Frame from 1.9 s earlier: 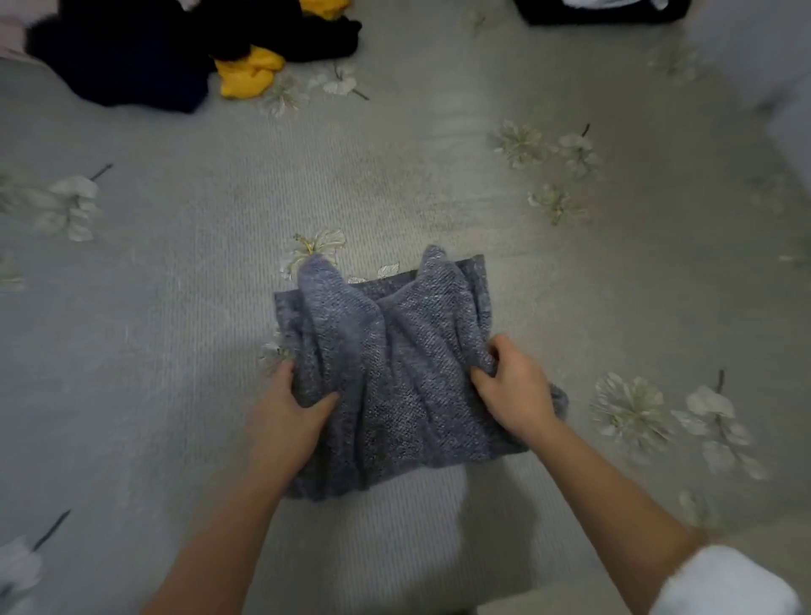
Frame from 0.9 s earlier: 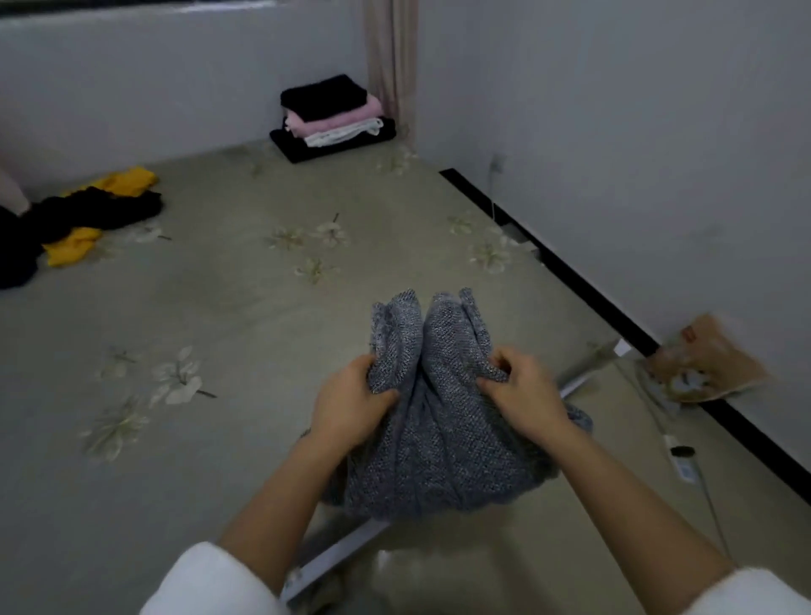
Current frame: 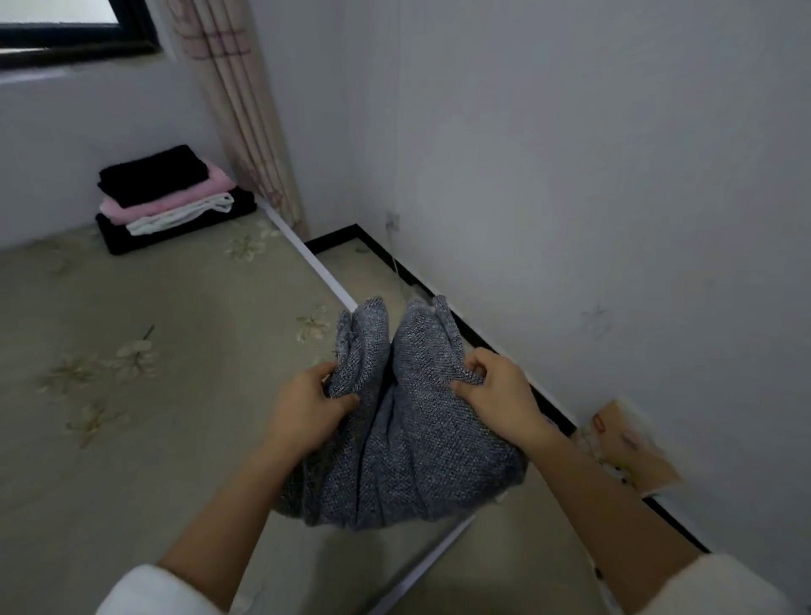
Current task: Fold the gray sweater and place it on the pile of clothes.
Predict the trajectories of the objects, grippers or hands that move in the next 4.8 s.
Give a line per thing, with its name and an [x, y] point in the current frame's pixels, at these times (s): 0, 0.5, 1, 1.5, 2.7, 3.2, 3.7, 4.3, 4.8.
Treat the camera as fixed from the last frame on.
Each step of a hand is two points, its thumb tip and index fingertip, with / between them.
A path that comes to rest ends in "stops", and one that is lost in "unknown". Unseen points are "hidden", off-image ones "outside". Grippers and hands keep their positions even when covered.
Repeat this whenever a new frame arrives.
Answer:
gray knit sweater: [403, 425] [439, 351] [381, 310] [291, 261] [197, 248] [207, 265] [214, 269] [150, 233] [150, 233]
left hand: [359, 394]/[351, 368] [456, 280]/[441, 272] [387, 212]/[376, 210] [274, 146]/[260, 142] [122, 152]/[101, 153] [141, 161]/[113, 162] [139, 168]/[109, 167] [137, 170]/[122, 179] [85, 197]/[64, 209]
right hand: [450, 384]/[470, 381] [525, 254]/[536, 248] [441, 193]/[450, 189] [327, 139]/[336, 134] [202, 141]/[206, 136] [170, 153]/[170, 148] [167, 157]/[160, 150] [167, 163]/[163, 153] [102, 180]/[89, 181]

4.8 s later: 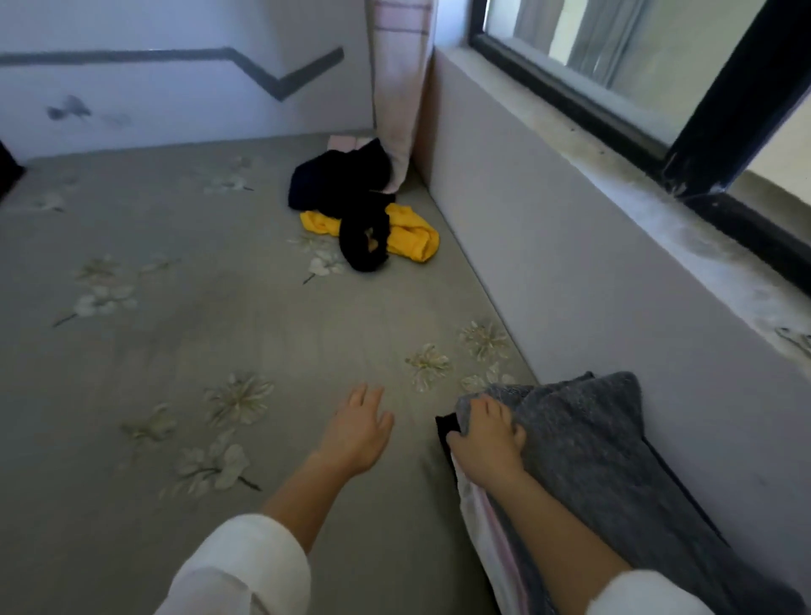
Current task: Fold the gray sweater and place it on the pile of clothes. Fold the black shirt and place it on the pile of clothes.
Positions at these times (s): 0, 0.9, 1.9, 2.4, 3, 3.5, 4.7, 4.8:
black shirt with orange collar lining: [364, 231] [364, 231] [357, 250] [346, 316] [333, 482] [337, 558] [209, 558] [196, 528]
left hand: [389, 408]/[377, 381] [337, 341]/[321, 325] [332, 329]/[317, 315] [316, 374]/[326, 372] outside outside outside outside
right hand: [453, 426]/[468, 401] [374, 325]/[383, 305] [353, 303]/[354, 297] [362, 399]/[345, 388] [378, 612]/[353, 614] [392, 518]/[397, 526] [416, 359]/[407, 356] [410, 337]/[407, 330]

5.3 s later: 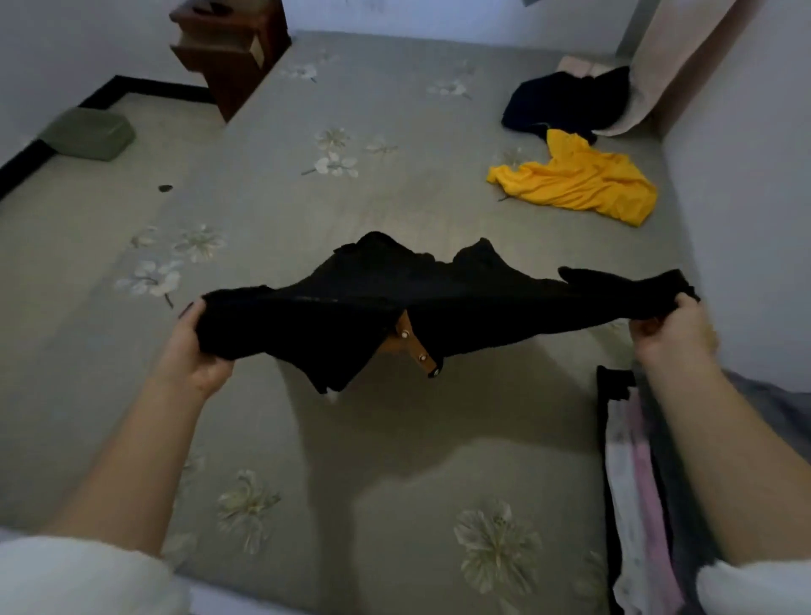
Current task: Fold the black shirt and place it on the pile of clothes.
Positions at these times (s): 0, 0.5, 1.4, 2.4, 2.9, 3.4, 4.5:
black shirt with orange collar lining: [405, 304] [391, 363] [389, 379] [386, 393] [394, 384] stops
left hand: [224, 294]/[242, 291] [302, 483]/[308, 476] [330, 498]/[331, 492] [404, 451]/[403, 439] [456, 467]/[461, 418] [405, 426]/[419, 420] [359, 312]/[361, 307]
right hand: [668, 294]/[671, 286] [484, 473]/[479, 469] [452, 475]/[454, 484] [518, 451]/[514, 461] [563, 384]/[570, 385] [406, 378]/[411, 348] [455, 440]/[455, 433]

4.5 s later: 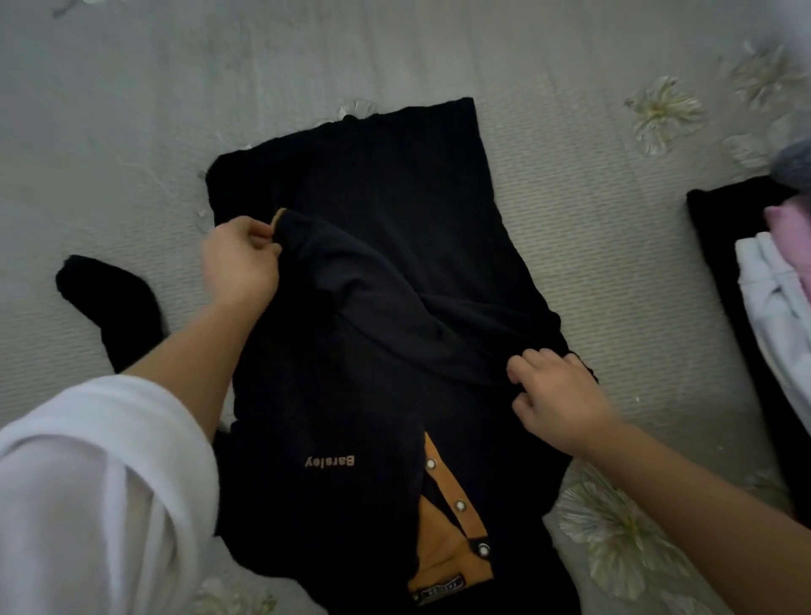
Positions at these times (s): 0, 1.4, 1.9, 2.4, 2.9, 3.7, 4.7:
black shirt with orange collar lining: [387, 349] [383, 350] [395, 356] [348, 376] [376, 350] [378, 364] [397, 388]
left hand: [273, 239]/[272, 229] [278, 285]/[284, 238] [100, 382]/[69, 384] [228, 335]/[227, 268] [265, 490]/[223, 435] [286, 545]/[306, 462] outside/[392, 559]
right hand: [515, 390]/[509, 378] [496, 353]/[513, 329] [400, 388]/[406, 350] [355, 363]/[354, 359] [262, 358]/[284, 317] [377, 222]/[385, 217] [575, 554]/[510, 497]

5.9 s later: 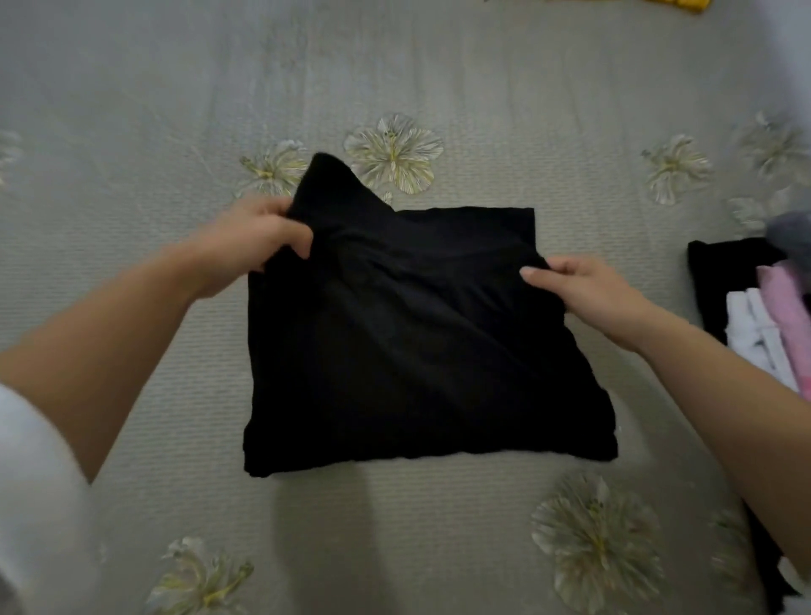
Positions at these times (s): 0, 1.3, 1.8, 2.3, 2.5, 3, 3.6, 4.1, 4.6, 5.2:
black shirt with orange collar lining: [418, 336] [412, 366] [395, 362] [305, 345] [292, 366] [299, 370] [301, 366] [311, 354] [307, 361] [292, 435]
left hand: [305, 255]/[324, 243] [271, 462]/[244, 443] [413, 443]/[428, 395] [210, 360]/[271, 372] [269, 384]/[284, 377] [263, 334]/[253, 311] [240, 279]/[233, 275] [357, 293]/[371, 258] [197, 460]/[224, 479] [199, 464]/[204, 469]
right hand: [517, 272]/[512, 291] [590, 411]/[599, 408] [558, 384]/[561, 378] [252, 458]/[249, 404] [302, 452]/[292, 418] [382, 344]/[393, 315] [368, 355]/[386, 321] [350, 407]/[373, 349] [372, 331]/[392, 331] [453, 362]/[463, 358]

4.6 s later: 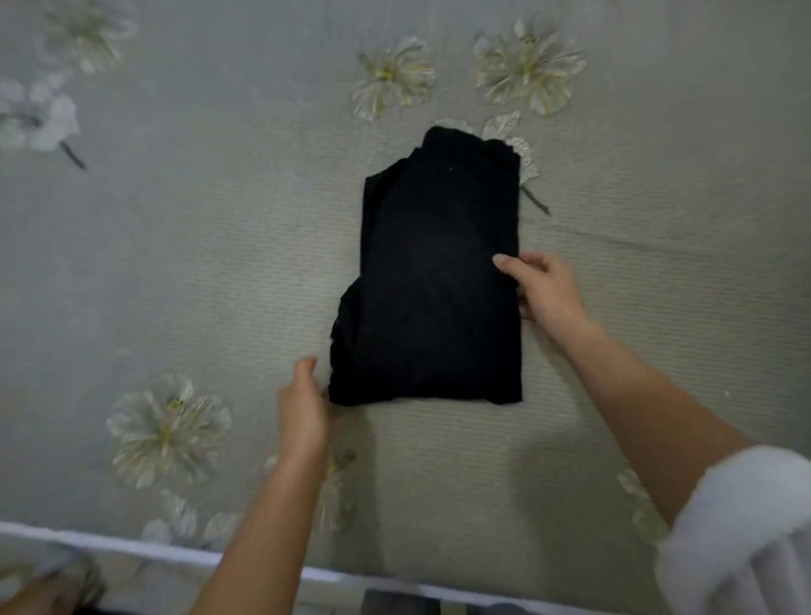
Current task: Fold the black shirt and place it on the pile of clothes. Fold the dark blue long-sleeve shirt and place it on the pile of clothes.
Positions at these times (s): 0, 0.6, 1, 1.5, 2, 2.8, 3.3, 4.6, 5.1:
black shirt with orange collar lining: [437, 279] [423, 347] [410, 357] [596, 473] hidden outside hidden hidden hidden
left hand: [315, 359]/[338, 380] [317, 363]/[317, 368] [345, 383]/[343, 370] [464, 414]/[466, 381] unknown
right hand: [491, 261]/[506, 263] [573, 303]/[582, 301] [492, 306]/[500, 291] [629, 418]/[647, 388] unknown

